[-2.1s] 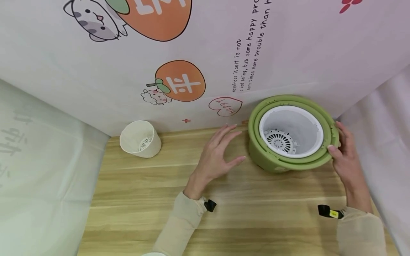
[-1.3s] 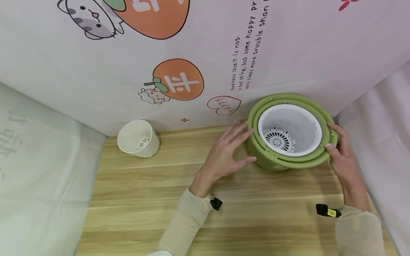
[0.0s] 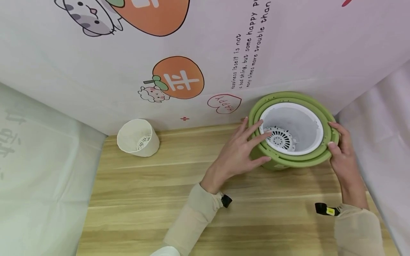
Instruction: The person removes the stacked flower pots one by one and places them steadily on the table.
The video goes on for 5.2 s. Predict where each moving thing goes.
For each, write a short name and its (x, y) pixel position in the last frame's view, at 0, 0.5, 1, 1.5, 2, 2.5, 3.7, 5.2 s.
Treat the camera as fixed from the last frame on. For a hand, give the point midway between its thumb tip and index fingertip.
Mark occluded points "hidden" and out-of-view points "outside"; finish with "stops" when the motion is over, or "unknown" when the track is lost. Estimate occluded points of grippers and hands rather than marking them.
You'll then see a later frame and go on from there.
left hand: (275, 146) (281, 147) (285, 150) (286, 151) (287, 148) (287, 149) stops

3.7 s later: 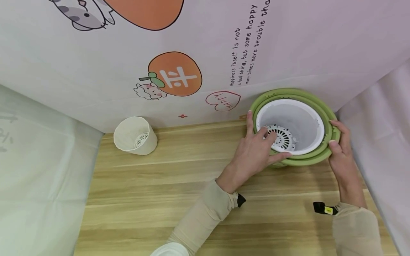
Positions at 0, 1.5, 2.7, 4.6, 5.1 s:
white plastic flower pot: (290, 127) (292, 126) (296, 122) (305, 108) (303, 105)
left hand: (284, 148) (284, 150) (289, 149) (296, 144) (294, 140)

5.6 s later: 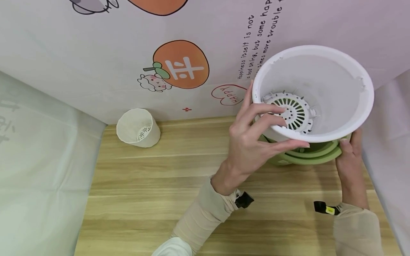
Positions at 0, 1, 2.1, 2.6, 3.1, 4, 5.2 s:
white plastic flower pot: (310, 97) (276, 89) (254, 90) (240, 88) (232, 91) (222, 99) (207, 109)
left hand: (298, 134) (271, 127) (253, 126) (241, 121) (235, 121) (225, 126) (216, 133)

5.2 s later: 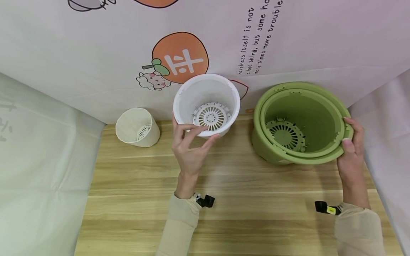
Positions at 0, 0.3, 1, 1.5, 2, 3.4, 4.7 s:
white plastic flower pot: (207, 107) (202, 110) (194, 115) (188, 118) (182, 120) (178, 124) (175, 125)
left hand: (216, 132) (212, 134) (205, 137) (200, 140) (195, 141) (190, 144) (187, 144)

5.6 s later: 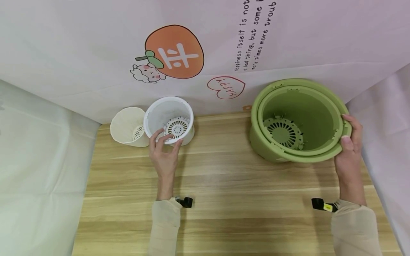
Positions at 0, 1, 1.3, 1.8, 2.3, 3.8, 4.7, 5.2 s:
left hand: (181, 139) (177, 135) (178, 136) (188, 134) (199, 136) (245, 136) (266, 139) (274, 140)

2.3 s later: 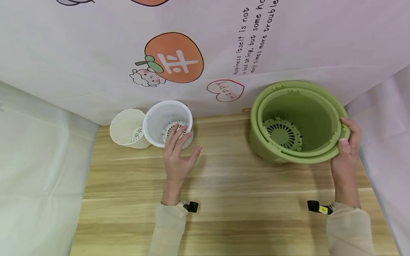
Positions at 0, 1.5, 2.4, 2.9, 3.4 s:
left hand: (199, 139) (245, 140) (265, 142) (273, 143) (279, 148)

